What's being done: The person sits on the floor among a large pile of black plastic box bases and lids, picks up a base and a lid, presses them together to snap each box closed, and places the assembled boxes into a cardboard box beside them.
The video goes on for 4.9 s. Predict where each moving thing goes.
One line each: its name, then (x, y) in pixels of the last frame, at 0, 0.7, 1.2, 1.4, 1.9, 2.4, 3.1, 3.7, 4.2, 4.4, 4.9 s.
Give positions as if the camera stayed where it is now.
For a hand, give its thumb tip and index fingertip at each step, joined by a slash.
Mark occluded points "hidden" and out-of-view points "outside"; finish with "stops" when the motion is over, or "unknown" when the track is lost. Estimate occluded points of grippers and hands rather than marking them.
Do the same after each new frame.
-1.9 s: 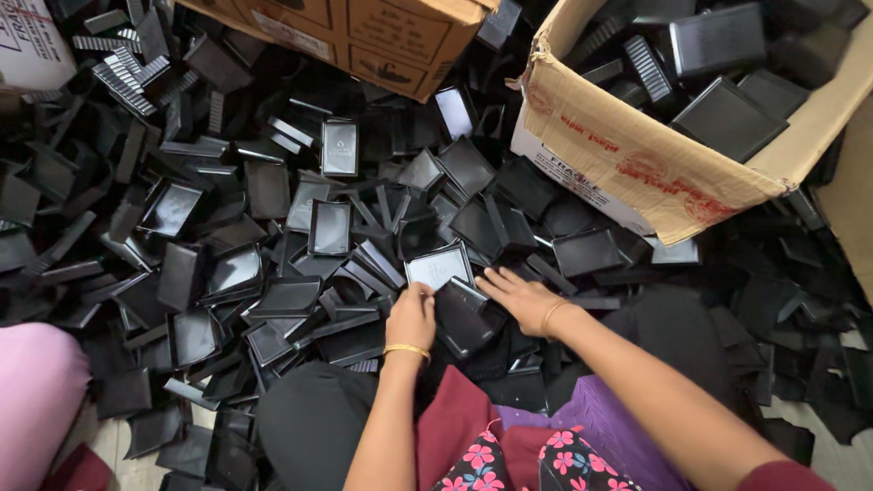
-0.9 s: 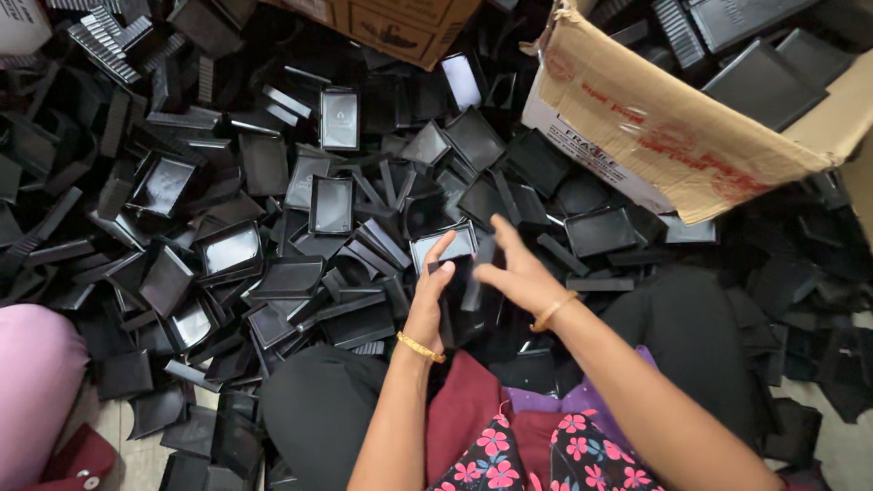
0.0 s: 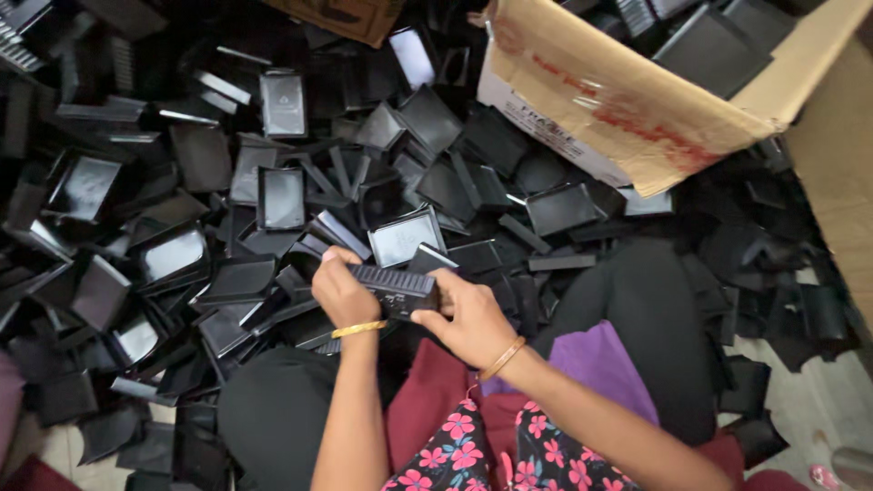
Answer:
black ribbed plastic lid: hidden (437, 265) (366, 259) (361, 277) (383, 272) (403, 269) (663, 27) (701, 77) stops
black plastic box base: (406, 239) (406, 239) (405, 237) (401, 238) (397, 261) (407, 286) (666, 25) hidden hidden hidden hidden
black ribbed plastic lid: hidden hidden hidden hidden hidden hidden hidden hidden (381, 263) (393, 267) (401, 270)
left hand: (331, 254)/(358, 266) (437, 281)/(419, 234) (338, 244)/(346, 221) (305, 250)/(338, 234) (349, 238)/(377, 221) (371, 232)/(369, 255) (396, 239)/(397, 237) (398, 237)/(402, 228) (363, 243)/(356, 220) (364, 240)/(368, 222) (371, 237)/(380, 223)
right hand: (419, 323)/(421, 286) (483, 256)/(464, 228) (434, 248)/(413, 206) (423, 264)/(404, 206) (403, 293)/(407, 243) (414, 298)/(411, 269) (643, 98)/(605, 86) (462, 217)/(466, 200) (431, 232)/(448, 209) (430, 235)/(440, 220) (435, 230)/(447, 207)

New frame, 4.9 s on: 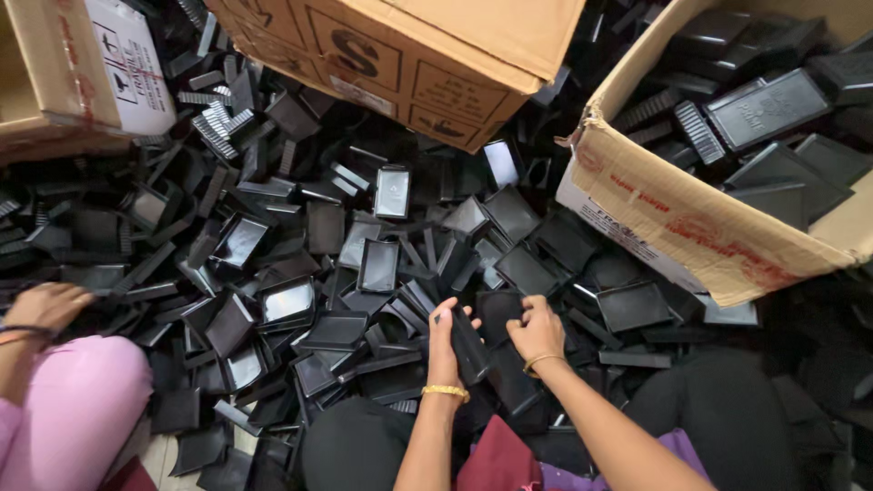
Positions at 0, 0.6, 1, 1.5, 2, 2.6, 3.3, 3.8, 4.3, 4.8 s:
black ribbed plastic lid: (468, 346) (481, 360) (483, 371) (496, 382) (598, 224) (566, 289) hidden hidden hidden hidden
black plastic box base: (499, 314) (512, 348) (506, 363) (510, 387) (598, 224) (566, 289) hidden hidden hidden hidden
black ribbed plastic lid: (514, 379) (514, 379) (514, 379) (514, 379) (514, 379) (507, 354) (444, 326) (463, 337) (478, 351) (484, 344)
black plastic box base: hidden hidden hidden hidden hidden hidden hidden (571, 307) (508, 329) (499, 341)
left hand: (445, 311)/(454, 299) (466, 317)/(489, 312) (473, 321)/(493, 310) (478, 320)/(493, 340) (476, 325)/(481, 313) (507, 381)/(511, 368) (416, 305)/(432, 287) (428, 304)/(455, 289) (451, 310)/(485, 306) (455, 311)/(489, 302)
right hand: (505, 312)/(518, 293) (501, 359)/(519, 318) (500, 367)/(517, 338) (497, 384)/(493, 377) (601, 272)/(584, 276) (569, 323)/(581, 298) (686, 190)/(760, 132) (570, 321)/(572, 301) (495, 360)/(507, 323) (490, 375)/(492, 352)

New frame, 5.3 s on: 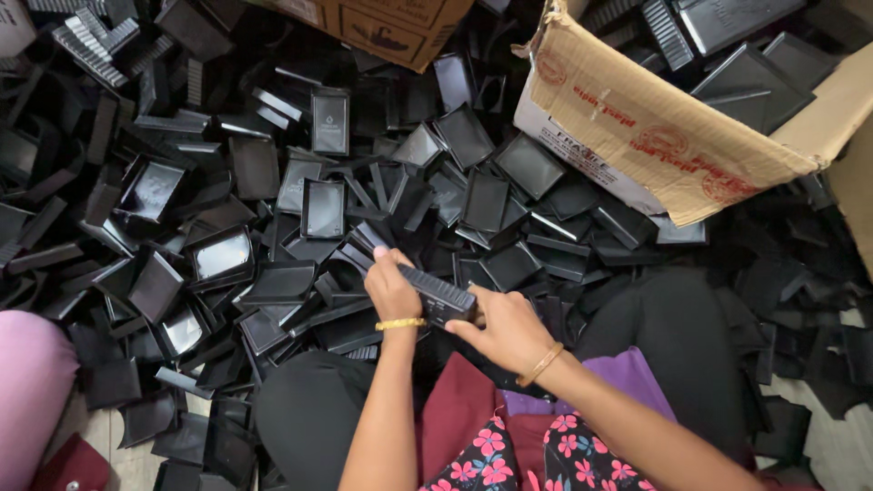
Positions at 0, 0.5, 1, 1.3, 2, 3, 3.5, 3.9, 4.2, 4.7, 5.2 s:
black ribbed plastic lid: (436, 291) (537, 167) (656, 21) (656, 21) (656, 21) hidden hidden hidden hidden hidden hidden
black ribbed plastic lid: hidden (478, 285) (463, 270) (450, 268) (458, 220) hidden hidden hidden hidden hidden hidden
black plastic box base: hidden (555, 228) (497, 240) (468, 262) (458, 220) hidden hidden hidden hidden hidden hidden
black ribbed plastic lid: hidden hidden hidden hidden hidden (454, 260) (462, 270) (459, 276) (470, 280) (462, 278) hidden
black plastic box base: hidden hidden hidden hidden hidden (501, 255) (503, 262) (484, 262) (484, 277) (465, 282) hidden
left hand: (383, 248)/(413, 270) (474, 281)/(450, 249) (433, 240)/(436, 221) (421, 237)/(448, 220) (400, 235)/(419, 238) (455, 268)/(449, 233) (435, 237)/(464, 226) (428, 238)/(462, 229) (436, 241)/(468, 234) (408, 236)/(425, 248) (415, 300)/(403, 282)
right hand: (451, 327)/(467, 308) (553, 230)/(561, 215) (488, 272)/(512, 243) (459, 302)/(479, 254) (502, 233)/(514, 218) (530, 268)/(527, 251) (493, 279)/(517, 243) (474, 281)/(497, 233) (472, 295)/(472, 265) (493, 288)/(518, 284) (498, 337)/(498, 318)

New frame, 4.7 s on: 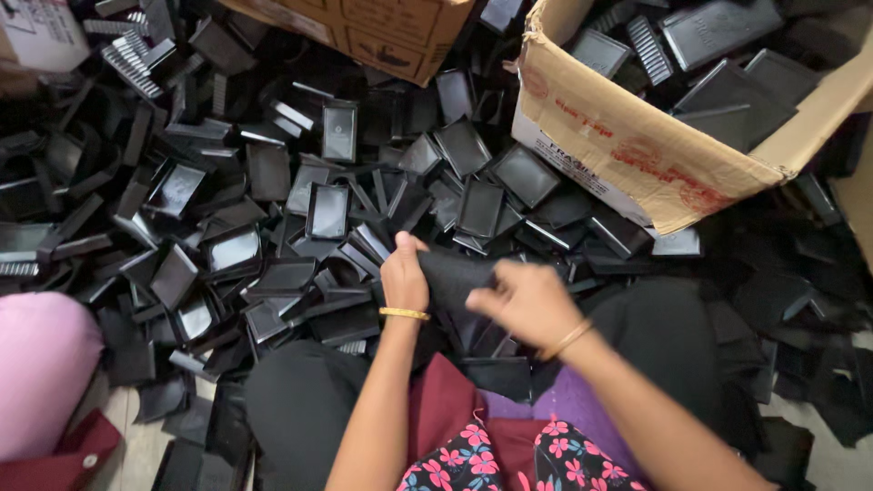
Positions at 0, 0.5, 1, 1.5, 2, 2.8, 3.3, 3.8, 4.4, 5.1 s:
black plastic box base: hidden (425, 313) (411, 322) (427, 328) (453, 322) (439, 349) hidden hidden hidden hidden
black ribbed plastic lid: (496, 378) (501, 377) (415, 326) (420, 330) (417, 346) (427, 347) hidden hidden hidden hidden
black ribbed plastic lid: hidden hidden hidden hidden hidden hidden (439, 331) (413, 330) (417, 340) (404, 317)
black plastic box base: hidden hidden (498, 276) (498, 276) (498, 276) (498, 276) (498, 276) (508, 255) (427, 314) (419, 289)
left hand: (404, 238)/(421, 252) (409, 300)/(399, 282) (387, 318)/(383, 303) (385, 309)/(386, 287) (379, 310)/(405, 283) (388, 308)/(395, 324) (425, 312)/(406, 298) (394, 313)/(387, 291) (415, 319)/(413, 295) (360, 285)/(384, 259)
right hand: (478, 290)/(505, 287) (489, 341)/(491, 323) (453, 336)/(451, 312) (448, 358)/(454, 318) (467, 336)/(457, 304) (457, 360)/(454, 345) (625, 170)/(598, 168) (505, 277)/(519, 243) (445, 333)/(449, 300) (425, 315)/(434, 260)

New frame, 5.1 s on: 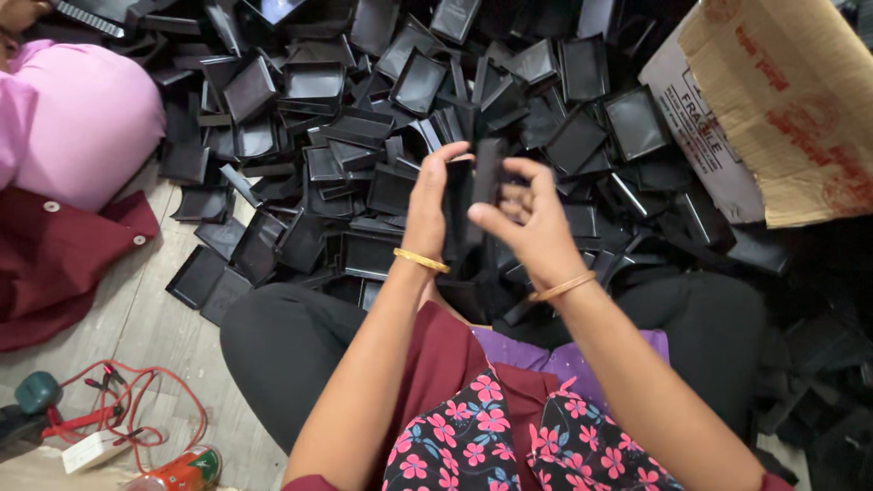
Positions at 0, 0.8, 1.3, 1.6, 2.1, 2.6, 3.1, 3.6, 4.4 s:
black ribbed plastic lid: (458, 211) (470, 230) (645, 71) hidden hidden hidden hidden hidden hidden
black plastic box base: (486, 188) (477, 232) (646, 71) hidden hidden hidden hidden hidden hidden
black ribbed plastic lid: hidden hidden hidden hidden (447, 221) (454, 247) (461, 250) (487, 244) (496, 236)
black plastic box base: hidden hidden hidden hidden (506, 215) (468, 247) (470, 249) (492, 242) (505, 235)
left hand: (431, 161)/(460, 147) (452, 155)/(450, 173) (474, 223)/(469, 210) (458, 276)/(465, 262) (421, 184)/(445, 176) (417, 188)/(464, 194) (433, 195)/(467, 205) (455, 202)/(476, 198) (464, 179)/(492, 169)
right hand: (480, 216)/(507, 169) (494, 225)/(474, 214) (659, 133)/(674, 136) (528, 243)/(517, 227) (537, 200)/(537, 180) (462, 254)/(474, 216) (467, 251)/(471, 218) (492, 240)/(489, 215) (507, 236)/(513, 195)

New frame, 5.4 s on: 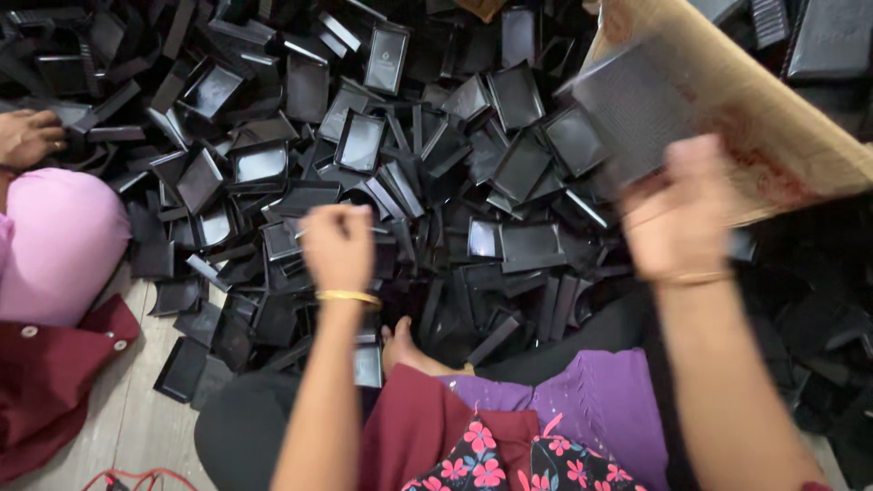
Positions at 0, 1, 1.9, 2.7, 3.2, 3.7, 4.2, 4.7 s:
black ribbed plastic lid: (638, 106) (849, 22) (849, 22) (849, 22) hidden hidden hidden hidden
black ribbed plastic lid: hidden (513, 244) (499, 265) (673, 84) hidden hidden hidden hidden
black plastic box base: (532, 247) (558, 235) (508, 262) (672, 86) hidden hidden hidden hidden
black plastic box half: hidden hidden hidden hidden (502, 236) (522, 269) (550, 269) (544, 215)
black plastic box half: hidden hidden hidden hidden hidden (394, 245) (395, 229) (499, 189)
left hand: (363, 212)/(346, 213) (501, 239)/(506, 199) (467, 221)/(494, 213) (450, 268)/(441, 242) (472, 215)/(467, 203) (435, 293)/(432, 288) (425, 253)/(424, 244) (468, 182)/(466, 134)
right hand: (668, 140)/(650, 136) (580, 219)/(589, 200) (516, 282)/(509, 253) (691, 126)/(693, 118) (511, 241)/(503, 214) (528, 295)/(528, 250) (557, 284)/(572, 261) (539, 253)/(573, 190)

